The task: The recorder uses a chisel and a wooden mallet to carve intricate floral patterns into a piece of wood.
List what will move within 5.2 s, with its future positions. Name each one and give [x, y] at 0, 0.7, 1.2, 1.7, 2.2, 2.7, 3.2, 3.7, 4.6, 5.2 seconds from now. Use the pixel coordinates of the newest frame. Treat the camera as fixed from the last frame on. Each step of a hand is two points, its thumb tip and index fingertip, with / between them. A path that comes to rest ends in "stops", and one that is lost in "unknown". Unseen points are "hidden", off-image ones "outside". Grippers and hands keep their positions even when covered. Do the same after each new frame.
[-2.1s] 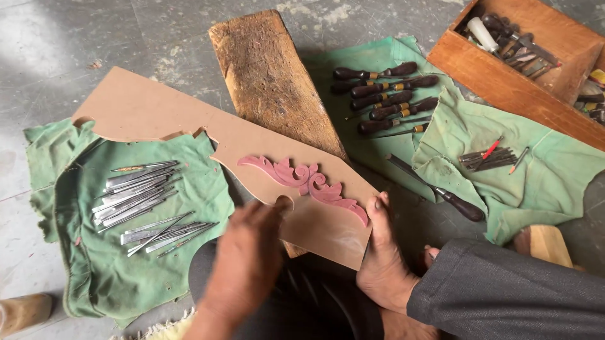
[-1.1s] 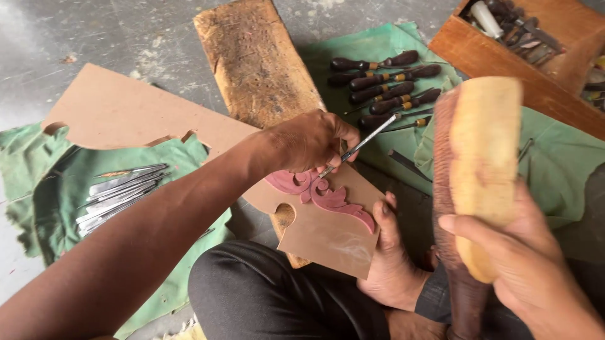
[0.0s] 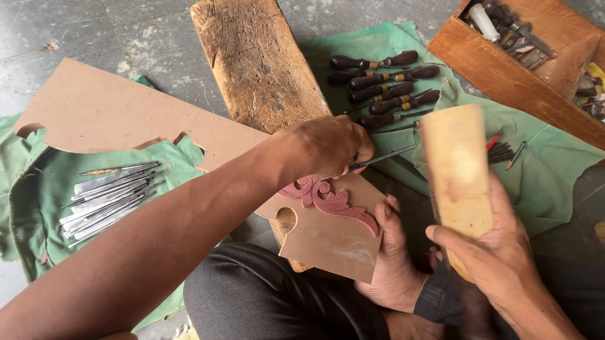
thin steel chisel: [372, 161] [369, 150] [362, 141] [355, 142] [341, 125] [323, 105] [307, 112] [317, 122] [308, 119] [304, 120]
wooden mallet with dark handle: [461, 196] [465, 186] [469, 174] [460, 164] [476, 123] [485, 88] [429, 98] [410, 80] [386, 45] [374, 56]
board with pink floral carving: [221, 144] [221, 144] [221, 144] [221, 144] [207, 201] [210, 260] [243, 239] stops
left hand: [338, 175]/[354, 173] [337, 167]/[355, 161] [332, 163]/[344, 156] [327, 173]/[343, 157] [312, 158]/[324, 146] [303, 134]/[309, 122] [297, 139]/[302, 123] [311, 151]/[316, 133] [310, 148]/[314, 136] [308, 151]/[309, 142]
right hand: [434, 229]/[463, 169] [444, 215]/[467, 146] [447, 199]/[462, 125] [444, 193]/[450, 120] [419, 194]/[416, 118] [488, 154]/[485, 50] [431, 142]/[413, 61] [407, 118]/[395, 36] [400, 91]/[361, 14] [396, 93]/[351, 15]

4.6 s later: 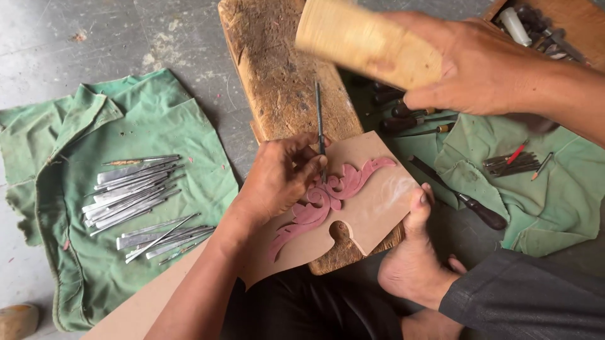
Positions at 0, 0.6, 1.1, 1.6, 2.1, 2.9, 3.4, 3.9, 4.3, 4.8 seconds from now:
thin steel chisel: [320, 130] [317, 131] [317, 136] [314, 135] [312, 141] [309, 140] [313, 137] [301, 144] [306, 147] [300, 151]
wooden mallet with dark handle: [402, 57] [388, 67] [375, 62] [365, 61] [365, 61] [367, 65] [366, 51] [346, 47] [341, 77] [333, 73]
left hand: [322, 160]/[327, 147] [319, 163]/[321, 153] [316, 166]/[318, 152] [317, 165]/[317, 154] [319, 172]/[317, 160] [317, 162]/[314, 146] [319, 166]/[319, 151] [316, 167]/[313, 156] [319, 169]/[315, 163] [316, 171]/[313, 164]
right hand: [416, 107]/[380, 27] [412, 107]/[369, 27] [405, 96]/[358, 19] [398, 96]/[342, 18] [392, 102]/[340, 24] [378, 104]/[352, 39] [398, 96]/[360, 25] [378, 95]/[340, 39] [375, 92]/[317, 36] [376, 99]/[311, 24]

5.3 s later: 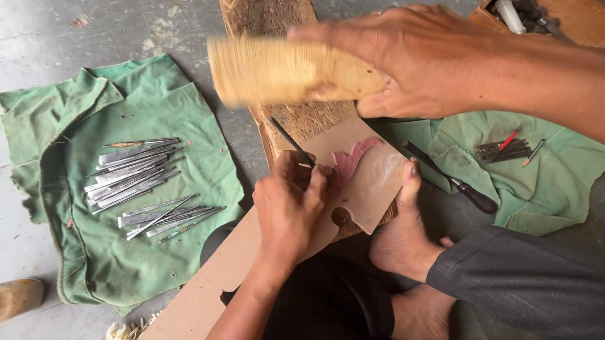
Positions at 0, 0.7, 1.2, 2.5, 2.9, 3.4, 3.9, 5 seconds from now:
thin steel chisel: [297, 147] [313, 136] [303, 140] [298, 152] [294, 149] [309, 142] [302, 148] [294, 160]
wooden mallet with dark handle: [326, 70] [368, 49] [351, 67] [334, 84] [336, 63] [348, 62] [342, 79] [319, 72]
left hand: [316, 167]/[310, 163] [314, 160]/[314, 144] [314, 164]/[312, 153] [315, 169]/[309, 162] [313, 165]/[307, 156] [314, 167]/[313, 151] [317, 171]/[313, 159] [317, 175]/[309, 168]
right hand: [377, 98]/[301, 30] [380, 89]/[359, 24] [390, 97]/[339, 21] [370, 100]/[297, 32] [374, 100]/[313, 18] [382, 104]/[326, 20] [368, 103]/[312, 34] [361, 109]/[284, 34]

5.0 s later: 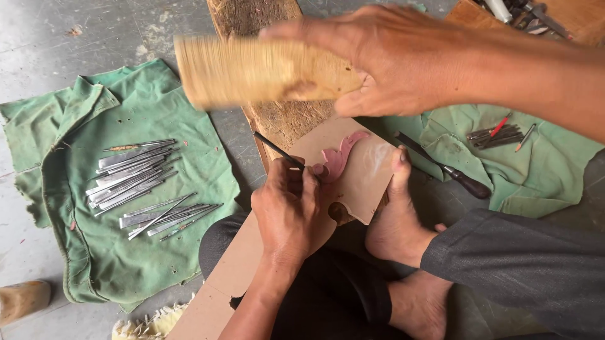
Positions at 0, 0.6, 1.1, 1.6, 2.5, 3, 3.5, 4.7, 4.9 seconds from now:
thin steel chisel: [286, 157] [285, 162] [288, 164] [298, 146] [289, 165] [294, 174] [256, 169] [271, 184] [272, 183]
wooden mallet with dark handle: [302, 70] [292, 94] [343, 73] [322, 54] [289, 101] [295, 109] [325, 72] [228, 147] [240, 140]
left hand: [309, 170]/[302, 164] [314, 171]/[305, 174] [290, 158]/[285, 147] [307, 167]/[304, 155] [312, 175]/[307, 172] [318, 176]/[310, 179] [279, 169]/[274, 168] [289, 181]/[282, 182] [289, 180]/[283, 180]
right hand: [346, 103]/[266, 36] [347, 118]/[262, 74] [371, 113]/[322, 38] [338, 98]/[305, 37] [336, 118]/[250, 71] [346, 125]/[255, 85] [357, 117]/[312, 25] [270, 126]/[184, 137] [277, 113]/[197, 121]

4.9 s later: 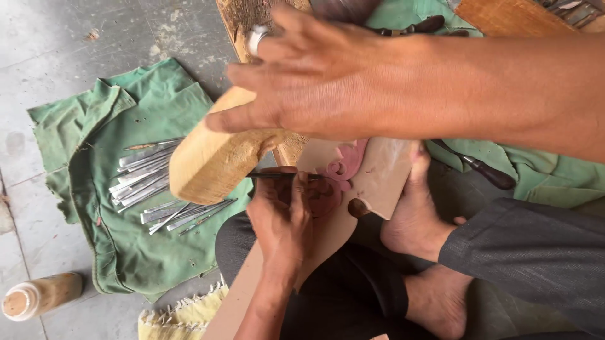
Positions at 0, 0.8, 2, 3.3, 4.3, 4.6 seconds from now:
thin steel chisel: [283, 176] [284, 168] [299, 163] [310, 151] [314, 148] [315, 154]
wooden mallet with dark handle: [246, 134] [242, 122] [303, 104] [354, 52] [361, 47] [349, 76]
left hand: [299, 172]/[294, 172] [304, 168]/[298, 168] [314, 172]/[306, 165] [322, 171]/[318, 159] [323, 176]/[324, 162] [340, 181]/[328, 168]
right hand: [282, 105]/[203, 117] [276, 101]/[219, 103] [338, 110]/[258, 63] [388, 95]/[345, 30] [391, 106]/[333, 46] [385, 99]/[332, 38]

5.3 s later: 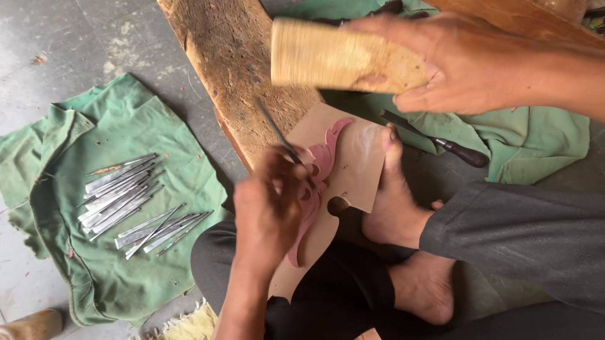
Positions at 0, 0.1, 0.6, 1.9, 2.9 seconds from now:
wooden mallet with dark handle: [373, 62] [378, 58] [322, 59] [328, 72] [400, 55]
left hand: [301, 178]/[300, 157] [300, 169]/[295, 150] [301, 167]/[296, 156] [309, 170]/[305, 159] [291, 169]/[287, 144]
right hand: [403, 96]/[349, 26] [406, 96]/[356, 24] [364, 100]/[297, 22] [366, 92]/[300, 20] [418, 103]/[393, 11]

